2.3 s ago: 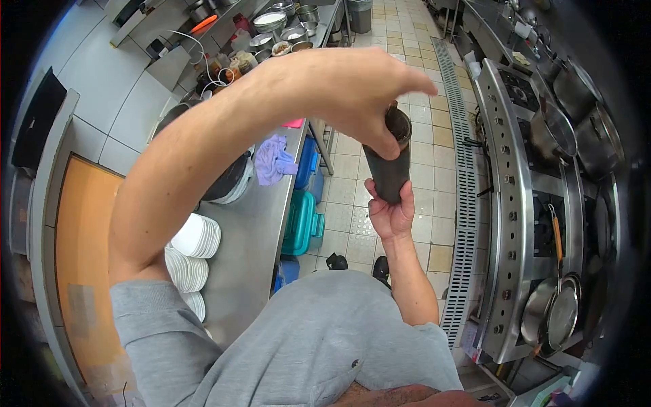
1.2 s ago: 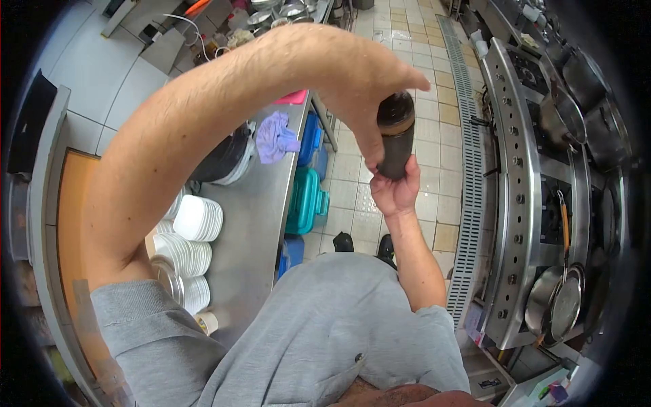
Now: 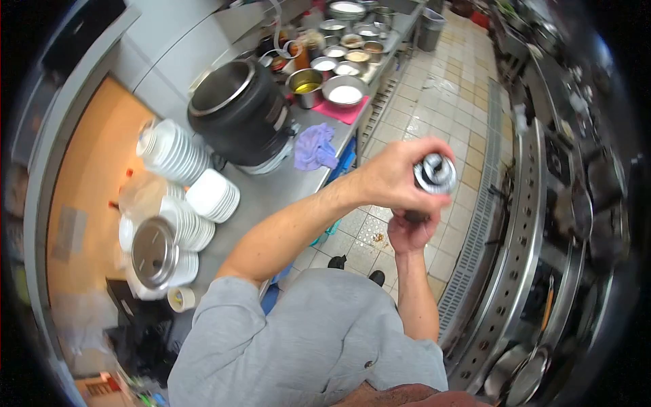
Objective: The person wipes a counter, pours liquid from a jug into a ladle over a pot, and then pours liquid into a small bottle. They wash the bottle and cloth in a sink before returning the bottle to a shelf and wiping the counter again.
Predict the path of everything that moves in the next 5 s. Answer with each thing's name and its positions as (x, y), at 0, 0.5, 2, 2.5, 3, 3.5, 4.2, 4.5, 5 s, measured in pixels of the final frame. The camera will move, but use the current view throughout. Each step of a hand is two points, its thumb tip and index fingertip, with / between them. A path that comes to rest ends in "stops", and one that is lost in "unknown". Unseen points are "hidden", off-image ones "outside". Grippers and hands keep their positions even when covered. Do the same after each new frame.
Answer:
dark sauce squeeze bottle: (427, 187) (428, 191) (414, 191) (399, 199) (402, 226) (382, 191) (410, 234) (440, 234) (435, 242)
left hand: (443, 203)/(447, 162) (430, 195)/(421, 160) (415, 192)/(399, 160) (402, 202)/(411, 176) (400, 227)/(396, 199) (389, 191)/(382, 164) (423, 243)/(429, 215) (431, 252)/(444, 206) (314, 160)/(304, 149)
right hand: (438, 206)/(417, 187) (440, 218)/(421, 197) (427, 204)/(405, 196) (404, 197)/(382, 199) (404, 213)/(393, 212) (402, 197)/(377, 195) (420, 227)/(404, 216) (433, 225)/(420, 221) (426, 236)/(412, 230)

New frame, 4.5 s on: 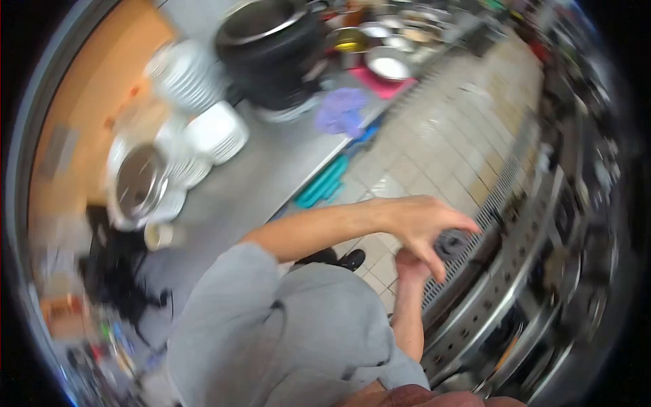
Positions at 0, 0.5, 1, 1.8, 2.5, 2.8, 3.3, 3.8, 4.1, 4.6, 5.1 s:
dark sauce squeeze bottle: (444, 247) (436, 253) (428, 248) (413, 292) (420, 291) (422, 282) (420, 272) (405, 242) (440, 245) (500, 229) (529, 137)
purple cleaning cloth: (342, 111) (344, 112) (251, 176) (366, 207) (364, 214) (364, 228) (369, 256) (353, 213) (357, 210) (424, 123) (438, 62)
left hand: (438, 271)/(466, 228) (337, 123)/(330, 109) (258, 198)/(246, 187) (367, 213)/(367, 211) (370, 221)/(373, 212) (362, 232)/(370, 231) (366, 252)/(369, 249) (345, 212)/(351, 205) (348, 207)/(359, 197) (426, 113)/(427, 112) (441, 54)/(439, 54)
right hand: (440, 236)/(428, 227) (429, 244)/(418, 232) (418, 241)/(411, 231) (414, 285)/(411, 277) (422, 286)/(420, 283) (425, 275)/(422, 272) (423, 266)/(419, 261) (406, 232)/(399, 226) (437, 239)/(431, 229) (499, 227)/(496, 216) (523, 136)/(520, 128)

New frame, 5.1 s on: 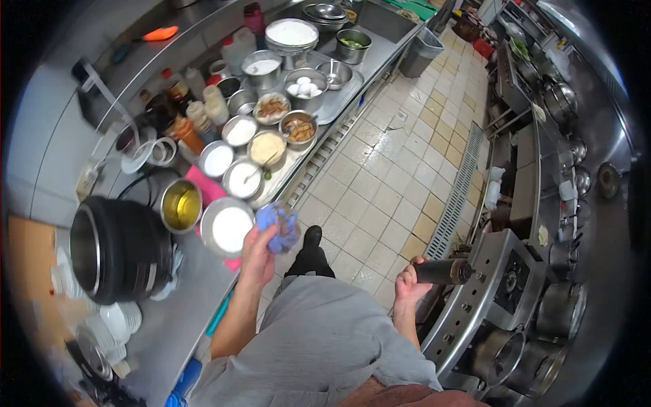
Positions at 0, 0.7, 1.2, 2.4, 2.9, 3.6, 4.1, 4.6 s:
dark sauce squeeze bottle: (441, 272) (485, 215) (488, 106) (449, 33) (415, 17) (390, 6) (385, 7) (371, 10)
purple cleaning cloth: (278, 227) (411, 88) (404, 59) (388, 17) (403, 4) (379, 3) (375, 5) (374, 12)
left hand: (272, 226)/(277, 212) (410, 75)/(411, 79) (402, 59)/(394, 49) (396, 21)/(386, 19) (414, 7)/(399, 1) (396, 7)/(385, 4) (390, 7)/(378, 6) (363, 0)/(357, 6)
right hand: (432, 270)/(429, 261) (478, 213)/(476, 202) (480, 106)/(477, 99) (446, 34)/(441, 32) (416, 15)/(410, 17) (360, 5)/(357, 9) (345, 13)/(344, 17) (366, 7)/(363, 13)

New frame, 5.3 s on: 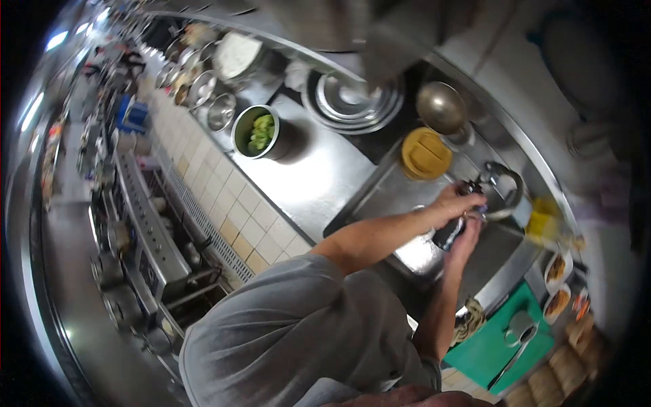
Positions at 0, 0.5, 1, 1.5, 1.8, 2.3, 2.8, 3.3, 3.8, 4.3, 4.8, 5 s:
dark sauce squeeze bottle: (455, 220) (434, 231) (458, 230) (453, 247) (446, 260) (423, 251) (317, 170) stops
purple cleaning cloth: (476, 212) (463, 190) hidden hidden hidden (457, 234) (439, 204) (450, 209) (475, 233) (446, 213) (441, 202) (445, 209)
left hand: (483, 197)/(477, 192) (456, 179)/(463, 191) (484, 213)/(475, 193) (483, 253)/(484, 241) (467, 285)/(480, 272) (419, 269)/(432, 239) (322, 186)/(302, 149) (445, 219)/(445, 199) (485, 201)/(487, 223) (450, 202)/(458, 203) (442, 193)/(444, 183) (475, 198)/(474, 198)
right hand: (473, 217)/(472, 207) (457, 196)/(459, 189) (480, 245)/(474, 233) (470, 258)/(465, 248) (457, 265)/(453, 256) (470, 244)/(471, 238) (462, 200)/(465, 194) (467, 203)/(461, 198) (480, 242)/(473, 227) (441, 211)/(444, 211) (436, 206)/(445, 199) (448, 210)/(456, 200)

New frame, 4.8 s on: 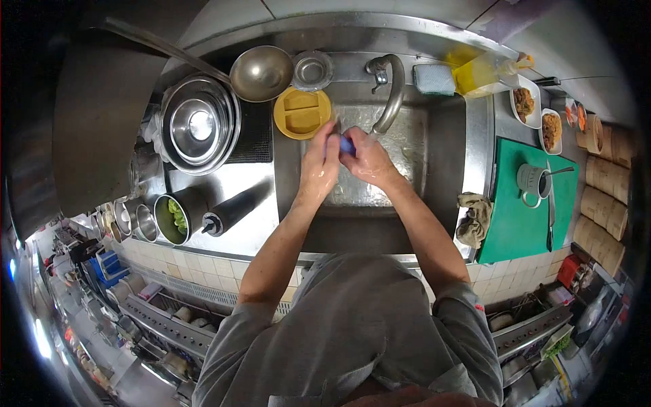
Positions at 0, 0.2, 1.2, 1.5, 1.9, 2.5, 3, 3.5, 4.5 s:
purple cleaning cloth: (344, 144) (353, 147) (392, 158) (363, 117) (402, 154) (385, 174) (377, 196) (370, 184) (340, 200)
left hand: (334, 138)/(331, 126) (367, 115)/(371, 113) (394, 121)/(388, 115) (365, 106)/(368, 106) (396, 128)/(393, 129) (393, 150)/(404, 153) (368, 178)/(398, 174) (388, 187)/(388, 189) (313, 178)/(329, 187)
right hand: (343, 152)/(348, 137) (356, 146)/(358, 129) (401, 140)/(386, 133) (379, 131)/(372, 129) (399, 149)/(379, 138) (396, 165)/(378, 171) (397, 174)/(360, 177) (351, 206)/(354, 195) (344, 205)/(344, 180)

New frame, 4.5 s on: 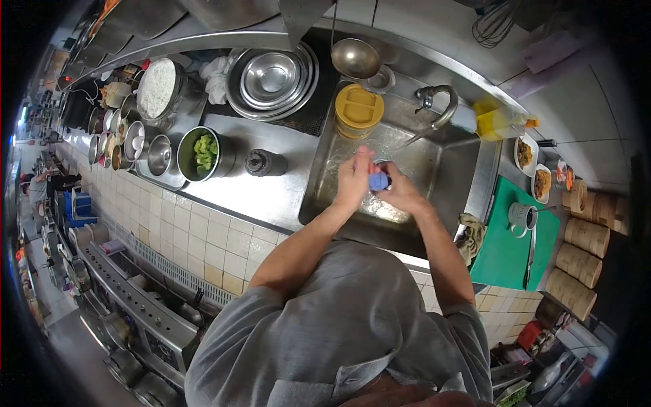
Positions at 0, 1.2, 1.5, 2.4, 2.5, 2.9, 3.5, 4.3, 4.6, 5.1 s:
dark sauce squeeze bottle: (265, 163) (266, 168) (265, 165) (244, 311) (238, 317) (204, 326) (158, 311) (114, 280) (82, 233) (68, 140)
purple cleaning cloth: (378, 180) (265, 184) (260, 181) (267, 336) (261, 341) (210, 334) (164, 324) (112, 284) (77, 243) (62, 152)
left hand: (369, 151)/(376, 165) (284, 176)/(244, 159) (278, 172)/(254, 155) (250, 318)/(230, 316) (243, 323)/(226, 321) (202, 331)/(191, 329) (154, 312)/(150, 314) (109, 278)/(106, 283) (78, 236)/(74, 232) (64, 149)/(60, 139)
right hand: (378, 188)/(382, 168) (428, 103)/(420, 103) (432, 102)/(419, 106) (381, 194)/(379, 193) (378, 195)/(377, 195) (242, 236)/(243, 232) (178, 215)/(180, 215) (119, 210)/(121, 209) (115, 199)/(117, 197) (160, 196)/(162, 197)

